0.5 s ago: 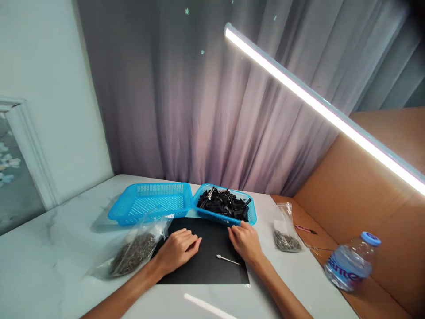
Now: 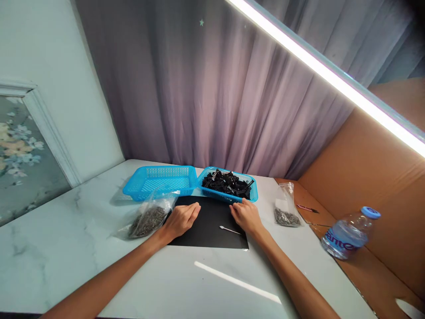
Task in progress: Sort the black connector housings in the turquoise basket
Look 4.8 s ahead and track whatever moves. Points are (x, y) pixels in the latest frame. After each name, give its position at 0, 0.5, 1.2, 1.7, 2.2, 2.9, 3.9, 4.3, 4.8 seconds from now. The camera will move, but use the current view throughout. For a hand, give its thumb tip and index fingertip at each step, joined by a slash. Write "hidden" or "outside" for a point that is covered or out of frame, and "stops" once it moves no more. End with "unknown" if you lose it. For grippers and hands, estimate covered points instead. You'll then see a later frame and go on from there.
left hand: (198, 208)/(197, 215) (200, 207)/(199, 206) (197, 206)/(195, 191) (199, 211)/(199, 200) (136, 247)/(155, 232) (216, 208)/(214, 206) (198, 205)/(211, 194) (200, 203)/(209, 193) (199, 204)/(209, 187)
right hand: (230, 205)/(236, 214) (235, 200)/(234, 194) stops

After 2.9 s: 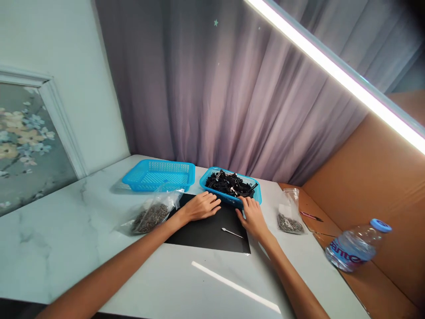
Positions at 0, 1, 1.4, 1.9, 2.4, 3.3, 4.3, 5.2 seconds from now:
left hand: (219, 208)/(217, 205) (201, 204)/(215, 193) (203, 202)/(213, 191) (202, 202)/(213, 185) (202, 200)/(215, 188) (230, 238)/(237, 200) (225, 215)/(228, 184) (231, 211)/(235, 189)
right hand: (238, 207)/(237, 198) (238, 208)/(238, 197) (238, 210)/(238, 197) (238, 210)/(237, 197) (238, 208)/(238, 197) (222, 220)/(217, 210) (213, 224)/(209, 224) (218, 218)/(220, 217)

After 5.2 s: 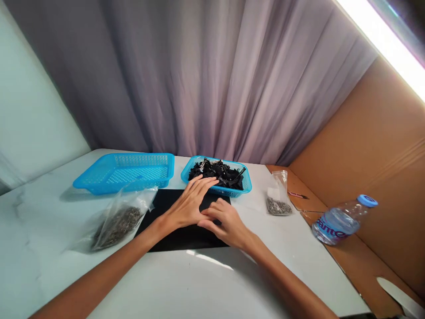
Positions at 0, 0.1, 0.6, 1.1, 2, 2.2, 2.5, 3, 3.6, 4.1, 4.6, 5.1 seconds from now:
left hand: (216, 210)/(219, 184) (218, 195)/(219, 180) (221, 185)/(218, 182) (218, 179)/(218, 180) (214, 181)/(213, 176) (212, 175)/(213, 173) (213, 172)/(214, 173) (210, 183)/(213, 174) (209, 179)/(209, 177) (220, 179)/(221, 169) (215, 170)/(213, 170) (212, 184)/(210, 179)
right hand: (200, 222)/(203, 219) (215, 200)/(212, 195) (224, 189)/(225, 183) (233, 178)/(234, 176) (224, 174)/(227, 173) (227, 170)/(229, 170) (221, 189)/(221, 188) (223, 188)/(226, 183) (225, 181)/(227, 179) (233, 175)/(234, 172) (226, 181)/(227, 179) (239, 171)/(237, 174)

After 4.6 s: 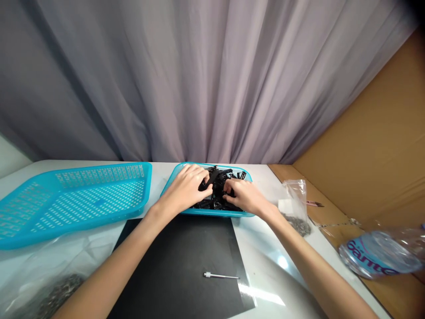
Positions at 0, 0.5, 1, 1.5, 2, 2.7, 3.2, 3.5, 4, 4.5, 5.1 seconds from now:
black connector housing: (231, 187) (234, 187) (235, 193) (235, 193) (235, 195) hidden hidden hidden hidden hidden hidden
left hand: (211, 184)/(207, 185) (207, 203)/(204, 197) (219, 187)/(223, 181) (222, 194)/(225, 187) (218, 187)/(220, 186) (211, 181)/(210, 179) (207, 183)/(209, 182) (219, 185)/(210, 182) (212, 185)/(211, 183) (216, 172)/(213, 169) (223, 172)/(227, 172)
right hand: (226, 195)/(227, 192) (242, 181)/(240, 185) (243, 186)/(239, 187) (243, 187)/(239, 185) (247, 186)/(242, 190) (221, 198)/(220, 191) (221, 197)/(217, 185) (218, 194)/(219, 191) (217, 196)/(213, 195) (216, 196)/(212, 189) (217, 196)/(213, 191)

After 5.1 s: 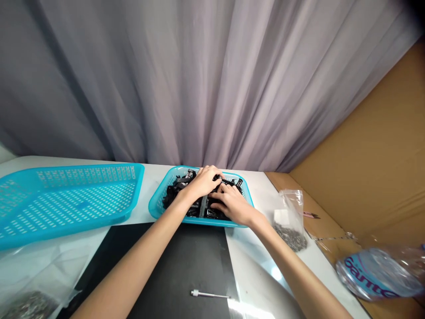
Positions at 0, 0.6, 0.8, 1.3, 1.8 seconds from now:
black connector housing: (217, 177) (224, 174) stops
right hand: (212, 204)/(208, 197) (227, 185)/(228, 184) (235, 178)/(236, 177) (242, 180)/(241, 170) (242, 184)/(241, 173)

